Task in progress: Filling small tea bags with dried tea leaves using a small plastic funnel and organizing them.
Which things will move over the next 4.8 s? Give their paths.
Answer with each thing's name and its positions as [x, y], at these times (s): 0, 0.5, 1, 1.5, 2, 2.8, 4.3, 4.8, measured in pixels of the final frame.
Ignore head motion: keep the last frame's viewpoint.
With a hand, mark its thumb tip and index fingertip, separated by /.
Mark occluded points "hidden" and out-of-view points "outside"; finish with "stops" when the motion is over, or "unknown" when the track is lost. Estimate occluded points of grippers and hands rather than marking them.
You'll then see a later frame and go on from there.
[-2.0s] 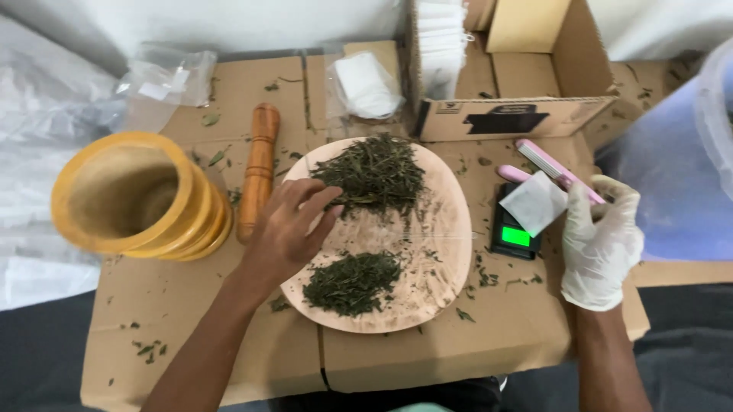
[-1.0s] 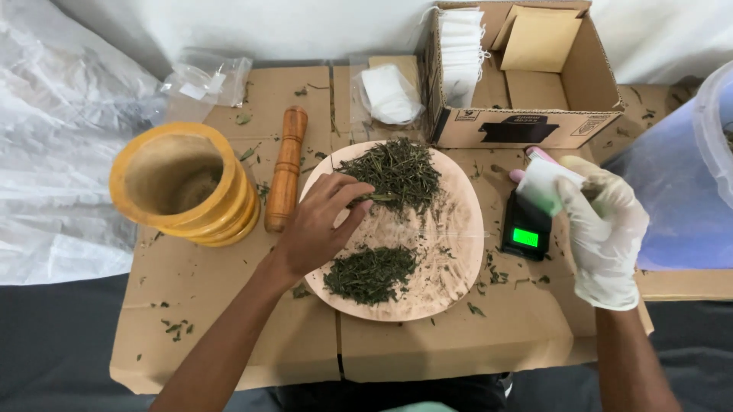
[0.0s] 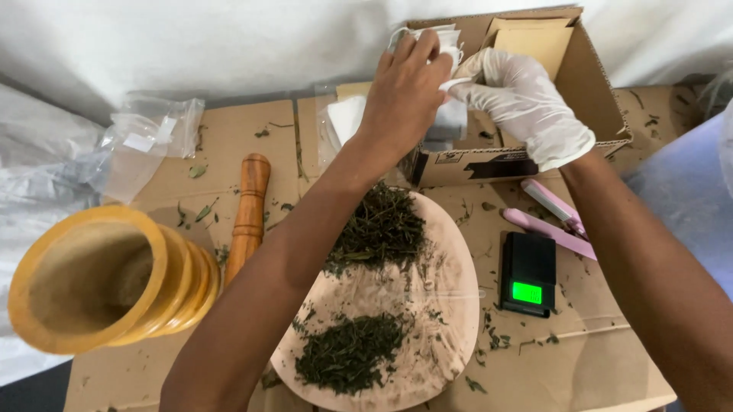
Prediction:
white tea bag: [449, 112] [446, 121] [441, 127] [441, 125] [435, 126] [438, 134] stops
white tea bag: hidden hidden hidden hidden hidden hidden [338, 144] [353, 155]
left hand: [445, 98]/[442, 74] [438, 109]/[437, 83] [436, 115]/[435, 103] [441, 108]/[440, 103] [442, 109]/[434, 86] [329, 200]/[328, 191] [331, 168]/[338, 122] [352, 168]/[358, 141]
right hand: [446, 91]/[459, 92] [483, 125]/[490, 133] [475, 131]/[478, 135] [471, 133]/[479, 135] [472, 133]/[475, 138] [446, 244]/[444, 220] [352, 148]/[353, 147] [372, 164]/[366, 150]

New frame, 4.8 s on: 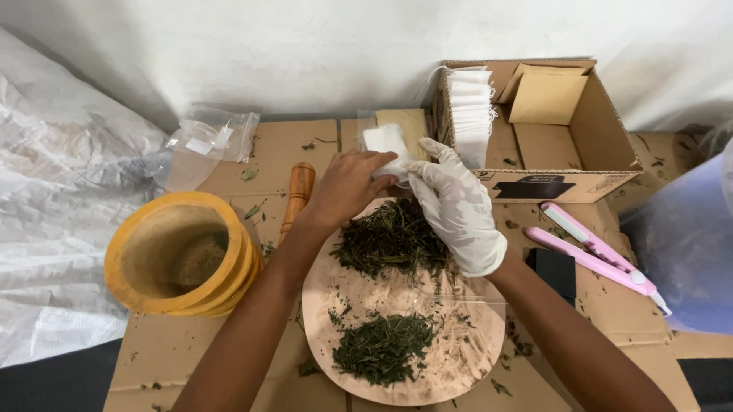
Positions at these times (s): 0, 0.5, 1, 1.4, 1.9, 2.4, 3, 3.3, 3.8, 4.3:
white tea bag: [395, 167] [435, 224] [420, 252] [424, 255] [422, 272] [410, 264] [413, 262] [408, 259] [410, 256] [403, 252]
left hand: [392, 179]/[398, 157] [412, 231]/[415, 230] [400, 253]/[401, 248] [415, 274]/[417, 260] [411, 273]/[413, 260] [421, 278]/[418, 265] [418, 272]/[416, 265] [423, 277]/[416, 271] [416, 272]/[418, 268] [412, 273]/[412, 271]
right hand: [414, 174]/[410, 162] [466, 220]/[461, 216] [452, 251]/[459, 242] [426, 276]/[430, 254] [431, 283]/[432, 261] [438, 293]/[416, 261] [426, 274]/[423, 263] [418, 279]/[421, 260] [425, 278]/[431, 264] [424, 280]/[415, 267]

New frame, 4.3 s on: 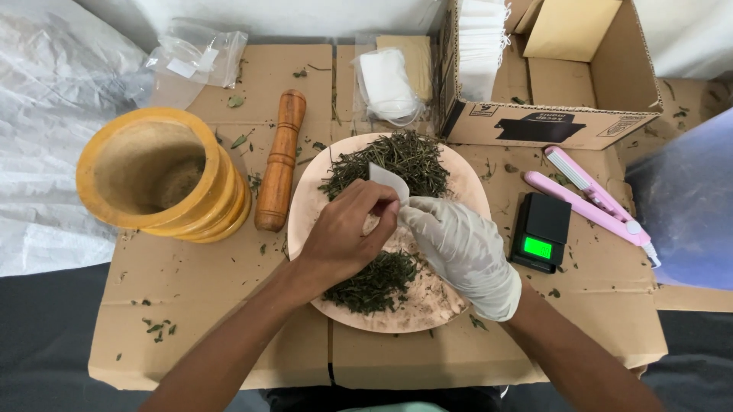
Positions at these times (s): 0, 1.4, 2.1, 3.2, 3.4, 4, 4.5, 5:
white tea bag: [391, 187] [394, 203] [403, 208] [404, 230] [398, 224] [406, 236] [404, 239] [387, 207]
left hand: [397, 206]/[398, 206] [396, 205]/[404, 203] [398, 204]/[412, 201] [396, 222]/[408, 221] [415, 251]/[412, 197] [424, 261]/[418, 222] [424, 263]/[414, 225] [403, 226]/[392, 195]
right hand: [411, 217]/[402, 203] [409, 241]/[407, 225] [424, 224]/[420, 219] [438, 262]/[431, 252] [426, 245]/[417, 233] [419, 246]/[408, 232] [421, 244]/[403, 234] [435, 227]/[431, 197]

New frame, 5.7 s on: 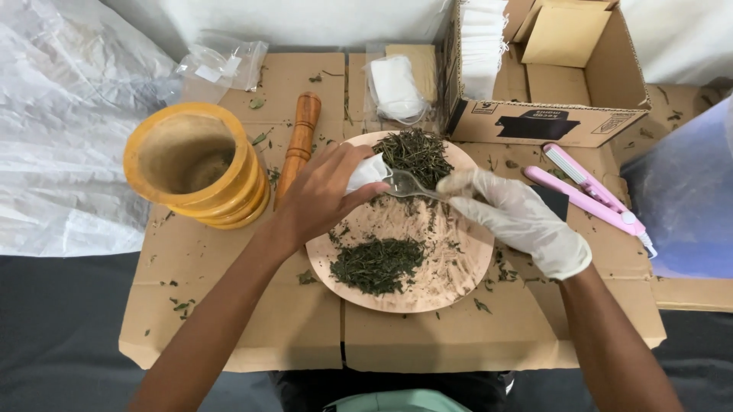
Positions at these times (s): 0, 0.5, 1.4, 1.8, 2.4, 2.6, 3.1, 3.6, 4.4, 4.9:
white tea bag: [369, 174] [347, 183] [362, 197] [367, 202] [370, 208] [373, 210] [372, 210] [371, 209] [362, 196] [365, 199]
clear plastic spoon: [426, 191] [433, 155] [446, 218] [427, 228] [441, 204] [438, 193] [421, 191] [424, 192] [428, 192] [421, 221]
left hand: [388, 188]/[376, 156] [358, 196]/[352, 167] [378, 216]/[370, 175] [384, 221]/[378, 177] [384, 226]/[377, 188] [388, 230]/[381, 189] [390, 231]/[380, 187] [387, 227]/[378, 189] [373, 212]/[366, 181] [376, 216]/[370, 179]
right hand: [440, 203]/[432, 188] [469, 245]/[441, 177] [467, 186]/[462, 209] [444, 198]/[440, 219] [495, 168]/[477, 181] [493, 163]/[473, 175] [463, 168]/[448, 175] [393, 205]/[386, 193] [464, 167]/[450, 177] [447, 189]/[432, 203]

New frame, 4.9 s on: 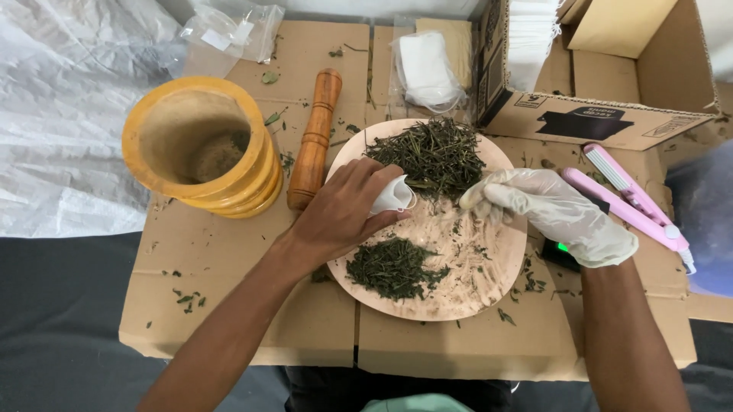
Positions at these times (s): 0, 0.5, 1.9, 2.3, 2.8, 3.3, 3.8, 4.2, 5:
clear plastic spoon: [451, 223] [450, 231] [474, 186] [462, 189] [431, 192] [420, 183] [463, 186] [492, 188] [467, 253]
left hand: [404, 217]/[399, 175] [410, 226]/[401, 171] [412, 237]/[411, 182] [411, 237]/[411, 187] [410, 234]/[409, 187] [405, 229]/[400, 179] [406, 225]/[402, 176] [401, 221]/[401, 173] [407, 221]/[399, 177]
right hand: [485, 191]/[465, 204] [477, 194]/[461, 217] [536, 150]/[498, 160] [523, 158]/[490, 166] [469, 191]/[444, 171] [439, 156]/[440, 175] [447, 215]/[435, 201] [571, 172]/[515, 176] [482, 233]/[481, 236]

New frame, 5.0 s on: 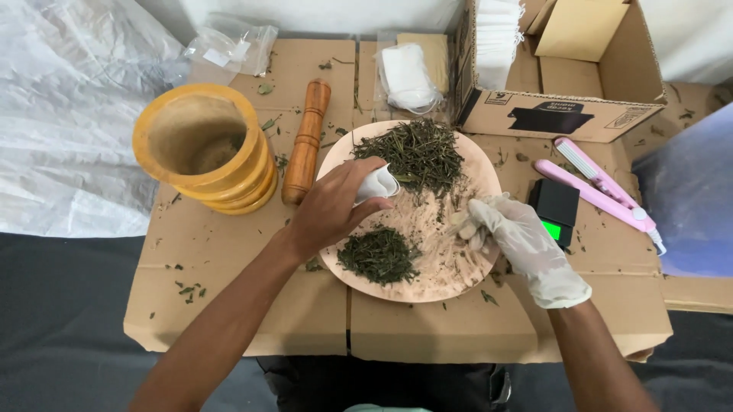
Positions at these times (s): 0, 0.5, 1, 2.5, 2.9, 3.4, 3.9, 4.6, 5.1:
clear plastic spoon: [447, 235] [433, 231] [454, 219] [404, 171] [411, 167] [407, 159] [433, 159] [396, 170] [431, 156]
left hand: [391, 206]/[382, 167] [393, 205]/[388, 166] [393, 215]/[391, 174] [399, 209]/[396, 171] [404, 212]/[399, 162] [395, 205]/[396, 154] [394, 204]/[393, 152] [393, 200]/[390, 154] [384, 195]/[381, 148]
right hand: [458, 213]/[460, 220] [443, 211]/[451, 222] [504, 191]/[489, 204] [421, 155]/[409, 152] [431, 142]/[419, 146] [424, 162]/[413, 153] [462, 139]/[446, 146] [461, 159]/[449, 167] [475, 152]/[459, 170]

